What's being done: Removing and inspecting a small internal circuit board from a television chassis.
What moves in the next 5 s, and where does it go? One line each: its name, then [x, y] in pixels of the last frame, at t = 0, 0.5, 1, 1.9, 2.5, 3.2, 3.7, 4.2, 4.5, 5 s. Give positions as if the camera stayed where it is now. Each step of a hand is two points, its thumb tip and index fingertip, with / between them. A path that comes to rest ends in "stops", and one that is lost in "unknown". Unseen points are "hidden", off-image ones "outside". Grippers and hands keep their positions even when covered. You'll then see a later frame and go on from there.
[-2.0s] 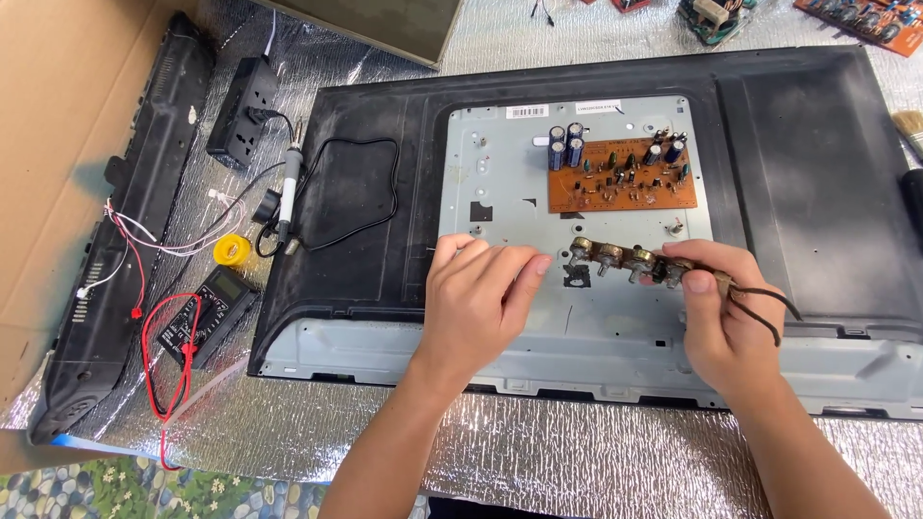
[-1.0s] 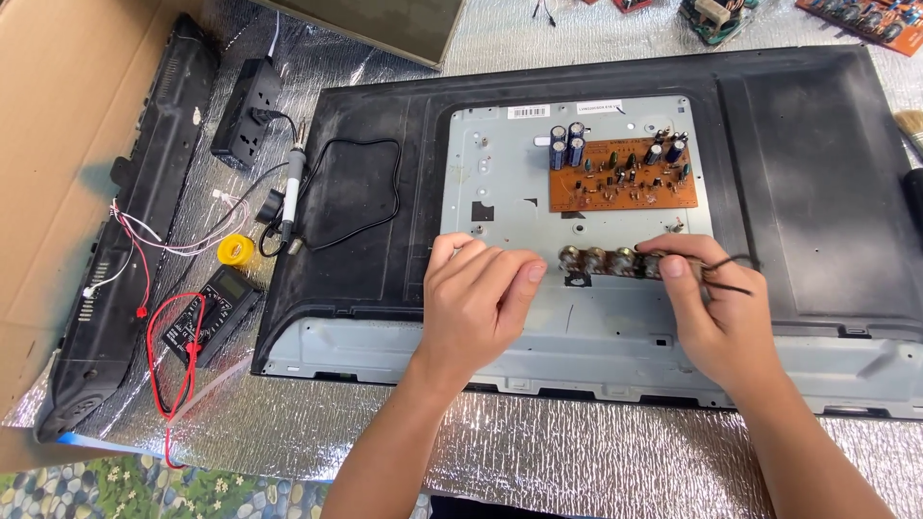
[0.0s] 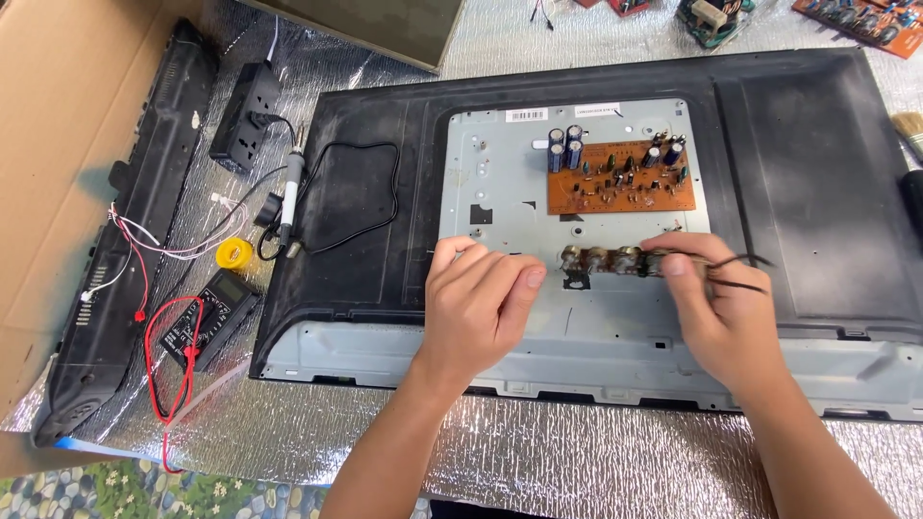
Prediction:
narrow circuit board with potentiometers and black wires: [635, 262] [630, 262] [633, 255] [638, 242] [646, 252] [644, 231] [645, 222] [650, 255] [643, 263] [639, 270]
left hand: [532, 267]/[534, 280] [533, 267]/[538, 284] [536, 267]/[539, 283] [532, 267]/[536, 285] [534, 270]/[538, 287] [538, 271]/[541, 287] [532, 271]/[538, 286] [524, 258]/[541, 246] [526, 261]/[544, 247] [532, 259]/[548, 243]
right hand: [685, 259]/[659, 248] [668, 260]/[643, 250] [670, 257]/[646, 248] [673, 247]/[652, 237] [694, 239]/[671, 235] [684, 223]/[661, 218] [685, 214]/[662, 210] [696, 242]/[670, 241] [686, 255]/[663, 250] [676, 261]/[654, 255]

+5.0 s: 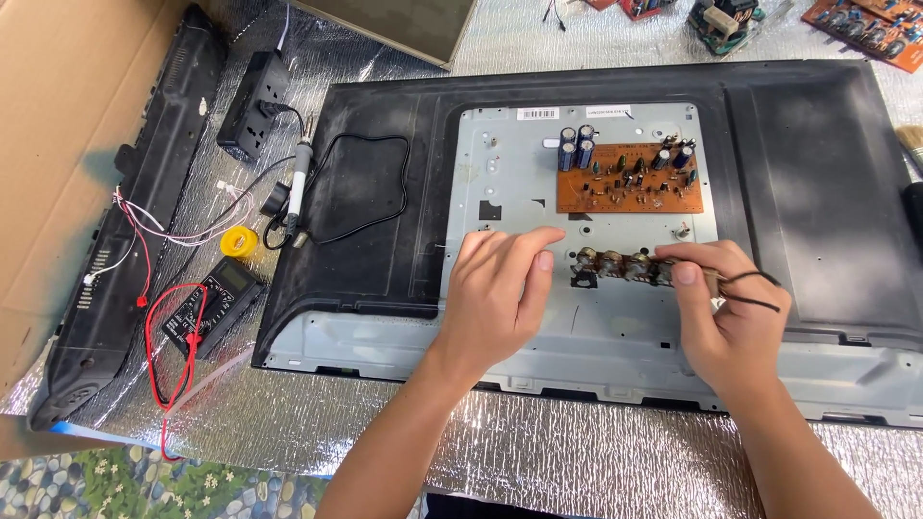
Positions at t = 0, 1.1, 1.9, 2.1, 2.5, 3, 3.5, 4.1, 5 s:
left hand: [543, 255]/[559, 240] [573, 269]/[557, 283] [575, 271]/[556, 289] [571, 270]/[558, 287] [571, 270]/[558, 286] [575, 270]/[560, 286] [575, 270]/[559, 285] [577, 270]/[561, 284] [615, 299]/[605, 262]
right hand: [683, 262]/[661, 255] [685, 281]/[649, 264] [689, 279]/[650, 262] stops

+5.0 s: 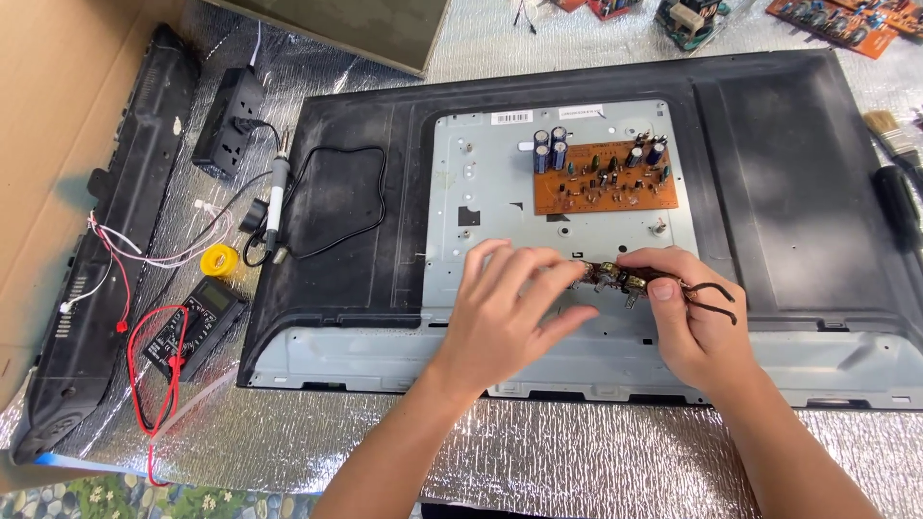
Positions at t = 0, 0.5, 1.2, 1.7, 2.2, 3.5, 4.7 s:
narrow circuit board with potentiometers and black wires: [616, 278] [608, 297] [608, 279] [614, 263] [627, 259] [620, 263] [611, 269]
left hand: [593, 300]/[580, 263] [614, 320]/[598, 296] [612, 320]/[580, 275] [578, 293]/[563, 240] [569, 279]/[561, 239] [543, 277]/[559, 250] [533, 261]/[550, 230]
right hand: [667, 271]/[626, 259] [657, 340]/[606, 275] [640, 290]/[623, 266] [646, 270]/[656, 273] [664, 268]/[657, 270] [744, 242]/[690, 258] [756, 253]/[759, 219]

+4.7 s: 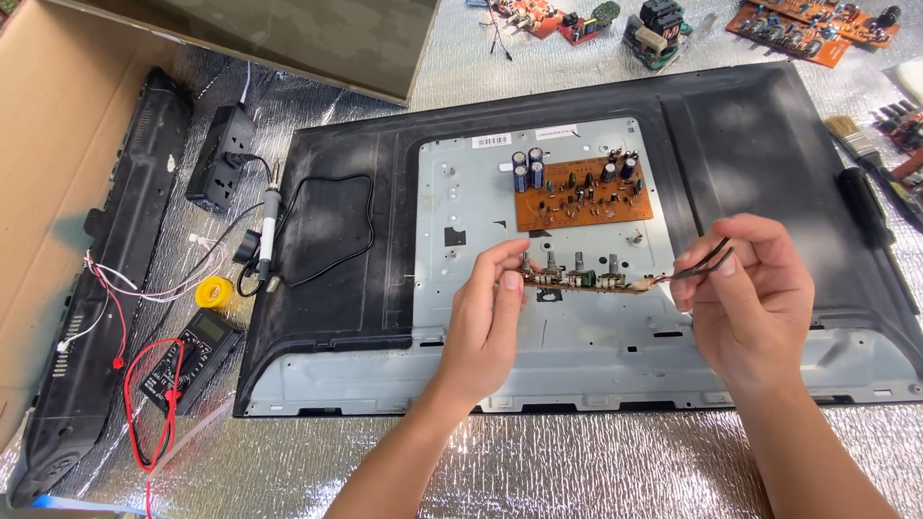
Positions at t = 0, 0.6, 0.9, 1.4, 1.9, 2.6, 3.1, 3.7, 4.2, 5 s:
narrow circuit board with potentiometers and black wires: [588, 280] [598, 304] [575, 310] [572, 320] [569, 319] stops
left hand: [513, 276]/[529, 246] [570, 342]/[558, 279] [613, 384]/[594, 342] [595, 365]/[606, 368] [590, 354]/[609, 362] [597, 366]/[606, 358] [614, 377]/[608, 358] [611, 383]/[602, 363] [612, 387]/[601, 365] [611, 380]/[590, 355]
right hand: [722, 258]/[722, 226] [709, 283]/[718, 271] [661, 335]/[665, 323] [636, 346]/[641, 333] [637, 350]/[638, 325] [629, 358]/[629, 330] [632, 358]/[628, 344] [630, 355]/[626, 340] stops

